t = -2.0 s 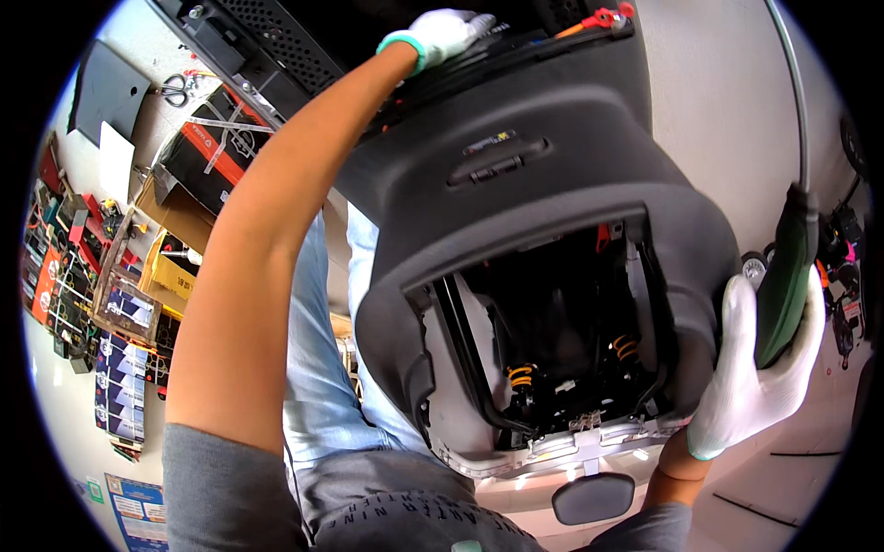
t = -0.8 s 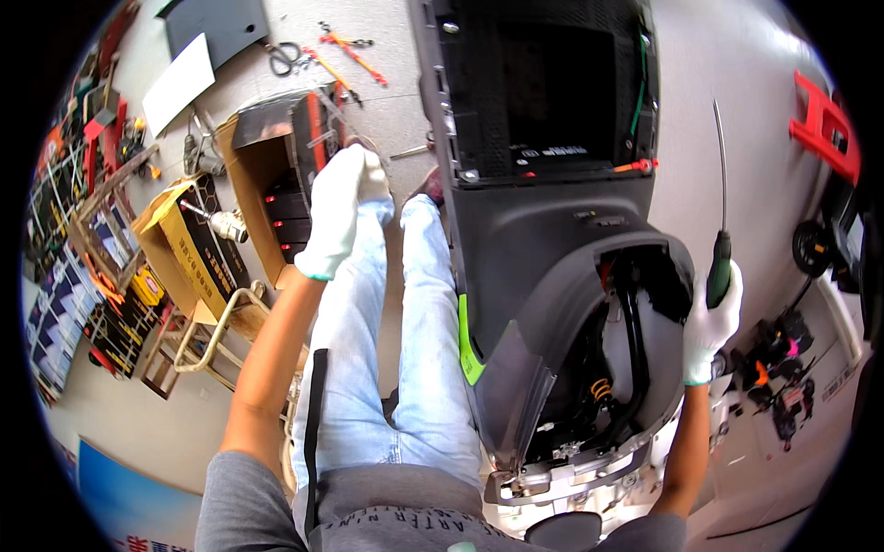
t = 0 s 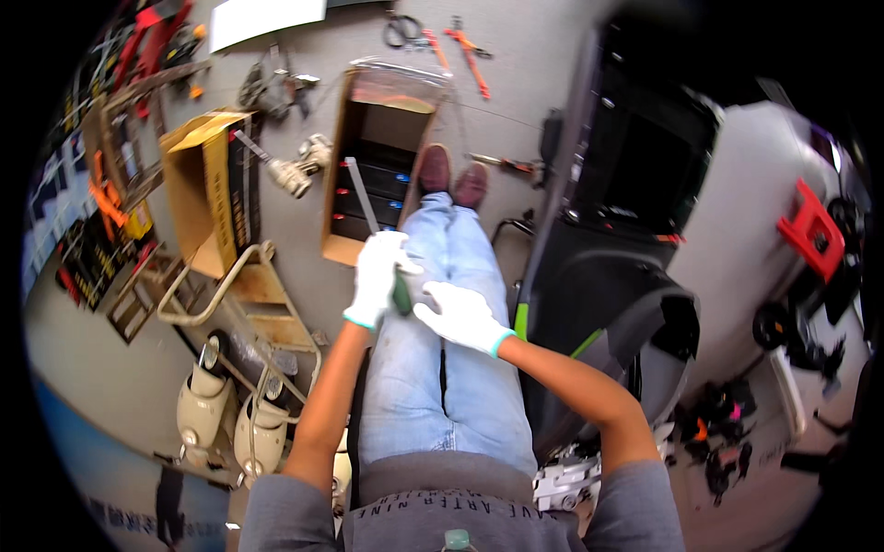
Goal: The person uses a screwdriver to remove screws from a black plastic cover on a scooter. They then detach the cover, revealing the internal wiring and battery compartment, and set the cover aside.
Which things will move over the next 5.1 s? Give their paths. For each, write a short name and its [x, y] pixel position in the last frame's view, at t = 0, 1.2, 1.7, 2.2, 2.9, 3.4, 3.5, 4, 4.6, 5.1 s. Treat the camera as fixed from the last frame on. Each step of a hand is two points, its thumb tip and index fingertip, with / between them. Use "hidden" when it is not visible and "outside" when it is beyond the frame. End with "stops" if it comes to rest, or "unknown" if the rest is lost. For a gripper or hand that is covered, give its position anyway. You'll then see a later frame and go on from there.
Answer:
long green-handled screwdriver: [399, 287] [432, 230] [427, 191] stops
orange cable with red terminal caps: [668, 239] [668, 239] [668, 239] [669, 242] [657, 232] [656, 215] [656, 211] [674, 230] stops
left hand: [393, 242]/[401, 238] [352, 214]/[358, 206] [367, 209]/[376, 201] [633, 218]/[637, 217] [632, 225]/[645, 227] [627, 222]/[634, 221] [627, 221]/[632, 220] [623, 221]/[627, 221] [361, 209]/[361, 199] [372, 197]/[373, 184]
right hand: [420, 308]/[429, 292] [433, 202]/[434, 201] [460, 220]/[467, 221] [675, 246]/[675, 240] [660, 229]/[659, 226] [658, 228]/[651, 226] [654, 229]/[650, 228] [646, 228]/[643, 227] [381, 185]/[379, 175] [371, 162]/[384, 150]

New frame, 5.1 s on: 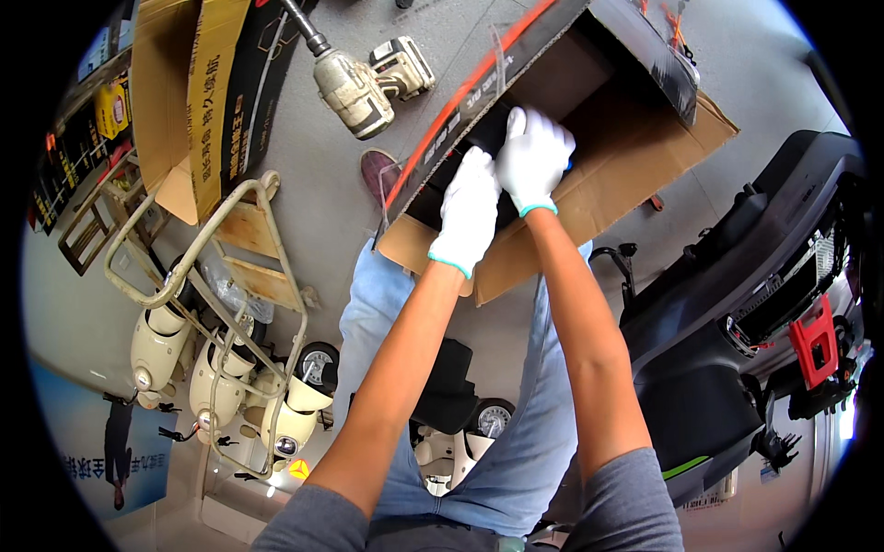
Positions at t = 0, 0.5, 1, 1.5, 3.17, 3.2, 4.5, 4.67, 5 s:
black battery with red and blue terminals: [495, 138] [517, 127] [472, 147] [445, 380] [757, 284] [753, 282] [720, 284] [712, 279] [724, 293]
left hand: [484, 173]/[484, 150] [462, 90]/[477, 92] [419, 109]/[433, 111] [318, 242]/[337, 217] [767, 241]/[749, 211] [763, 240]/[747, 208] [754, 274]/[737, 250] [747, 270]/[731, 247] [753, 281]/[744, 271]
right hand: [503, 119]/[525, 109] [516, 103]/[557, 70] [513, 184]/[562, 179] [509, 545]/[593, 517] [791, 315]/[759, 332] [788, 311]/[756, 328] [716, 345]/[711, 338] [701, 347]/[697, 338] [663, 370]/[657, 355]

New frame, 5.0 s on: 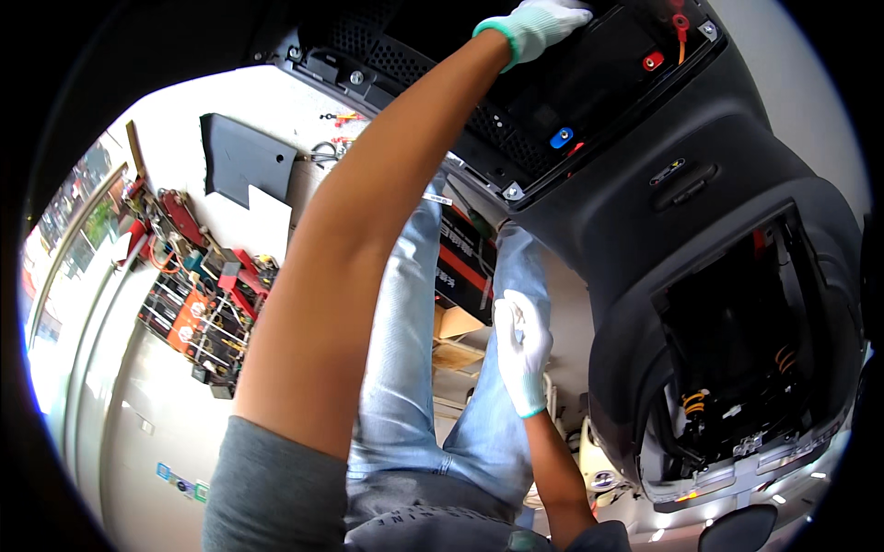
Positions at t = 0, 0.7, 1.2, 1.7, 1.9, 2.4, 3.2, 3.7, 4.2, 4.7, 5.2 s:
long green-handled screwdriver: hidden hidden hidden [407, 224] [406, 168] [405, 160] [412, 241] [525, 378] [526, 378] [570, 378] [817, 194]
left hand: [581, 15]/[585, 16] [441, 192]/[443, 195] [447, 167]/[451, 174] [324, 192]/[338, 187] [307, 192]/[314, 183] [368, 220]/[371, 213] [295, 164]/[307, 149] [418, 173]/[471, 148] [499, 130]/[540, 154] [576, 62]/[573, 124] outside
right hand: [501, 308]/[507, 294] [551, 330]/[553, 314] [556, 293]/[560, 277] [373, 248]/[388, 220] [373, 187]/[393, 175] [381, 170]/[398, 161] [397, 293]/[419, 274] [532, 476]/[544, 451] [554, 476]/[554, 443] [612, 487]/[658, 444] unknown

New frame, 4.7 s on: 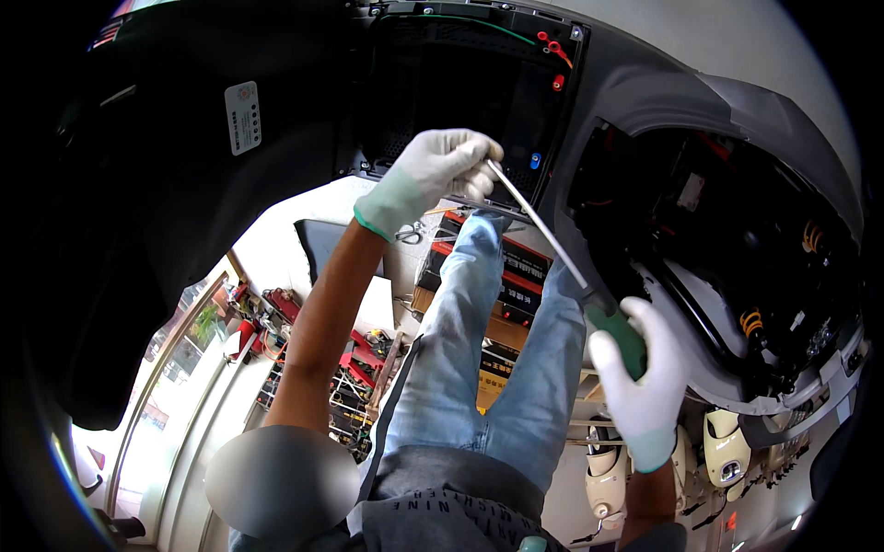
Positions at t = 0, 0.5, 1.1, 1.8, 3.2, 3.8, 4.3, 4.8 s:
long green-handled screwdriver: [605, 317] [691, 82] [607, 63] [605, 70] [583, 67] [582, 73] [585, 78] [591, 76]
orange cable with red terminal caps: [555, 47] [555, 47] [558, 59] [560, 59] [563, 72] stops
left hand: [479, 133]/[496, 156] [505, 1]/[516, 2] [548, 44]/[546, 55] [547, 41]/[547, 52] [557, 81]/[560, 90] [558, 82]/[555, 92] [558, 83]/[563, 95] [560, 89]/[551, 92]
right hand: [603, 337]/[629, 302] [723, 116]/[733, 92] [622, 55]/[651, 51] [625, 69]/[655, 81] [601, 65]/[575, 47] [603, 76]/[577, 56] [607, 75]/[585, 57] [614, 76]/[596, 54]

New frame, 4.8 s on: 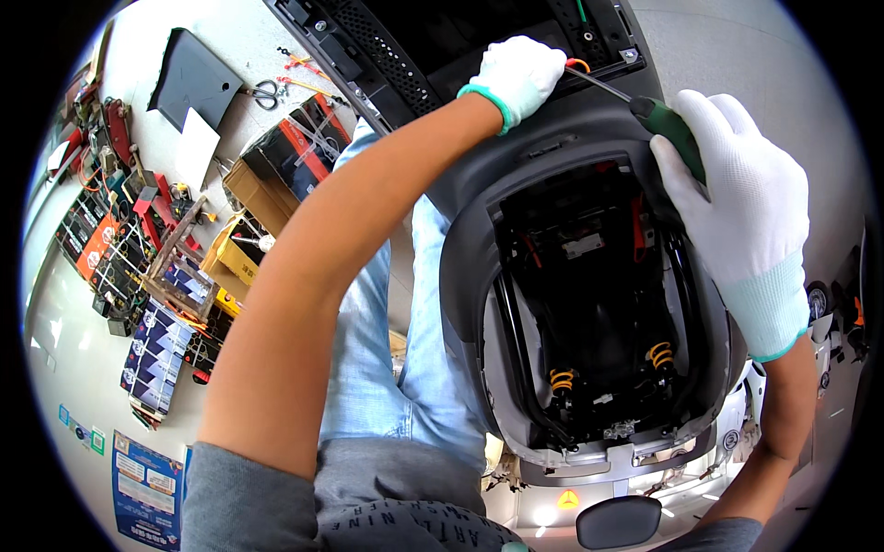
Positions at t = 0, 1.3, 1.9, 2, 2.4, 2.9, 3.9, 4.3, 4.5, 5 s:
long green-handled screwdriver: [655, 116] [624, 101] [616, 98] [626, 102] [643, 107] [642, 103] [631, 107] [656, 109] [659, 124] [648, 112]
left hand: [556, 73]/[544, 67] [564, 70]/[550, 55] [563, 74]/[562, 62] [563, 75]/[563, 62] [562, 74]/[563, 60] [563, 73]/[562, 60] [559, 75]/[561, 61] [524, 74]/[526, 45] [470, 73]/[471, 48] [384, 70]/[398, 50]
right hand: [675, 141]/[686, 113] [690, 163]/[645, 107] [652, 140]/[629, 62] [643, 130]/[627, 49] [667, 132]/[660, 62] [668, 125]/[664, 53] [669, 120]/[672, 60] [673, 117]/[693, 109] [667, 134]/[689, 127] [681, 115]/[679, 114]

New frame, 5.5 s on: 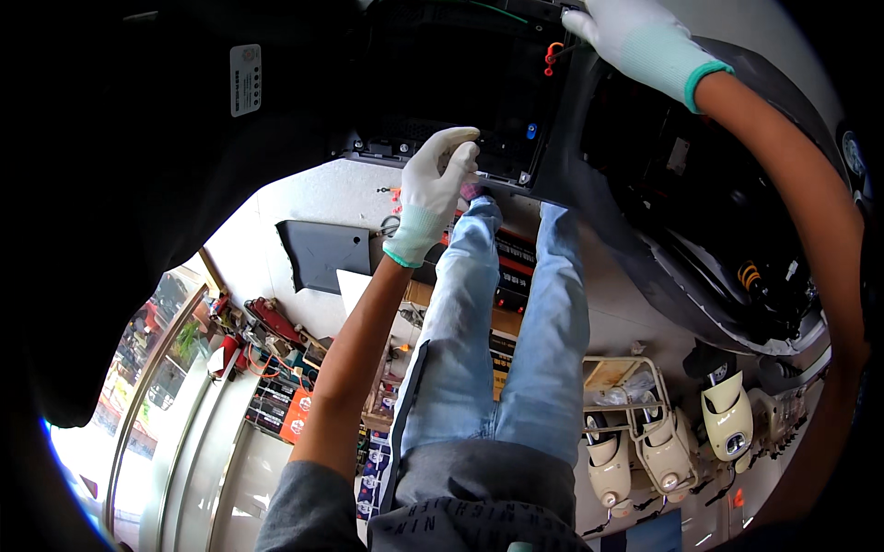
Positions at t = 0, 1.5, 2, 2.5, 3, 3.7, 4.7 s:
long green-handled screwdriver: [577, 43] [573, 42] [593, 46] [578, 49] [593, 30] [600, 31] [763, 35]
left hand: [472, 145]/[473, 132] [473, 164]/[481, 151] [563, 186]/[581, 157] [551, 68]/[621, 70] [570, 33]/[597, 37] [652, 64]/[615, 36] [554, 73]/[548, 51]
right hand: [593, 37]/[608, 37] [600, 60]/[619, 47] [587, 41]/[627, 29] [599, 73]/[626, 55] [613, 52]/[623, 39] [619, 48]/[622, 42] [759, 55]/[767, 29]

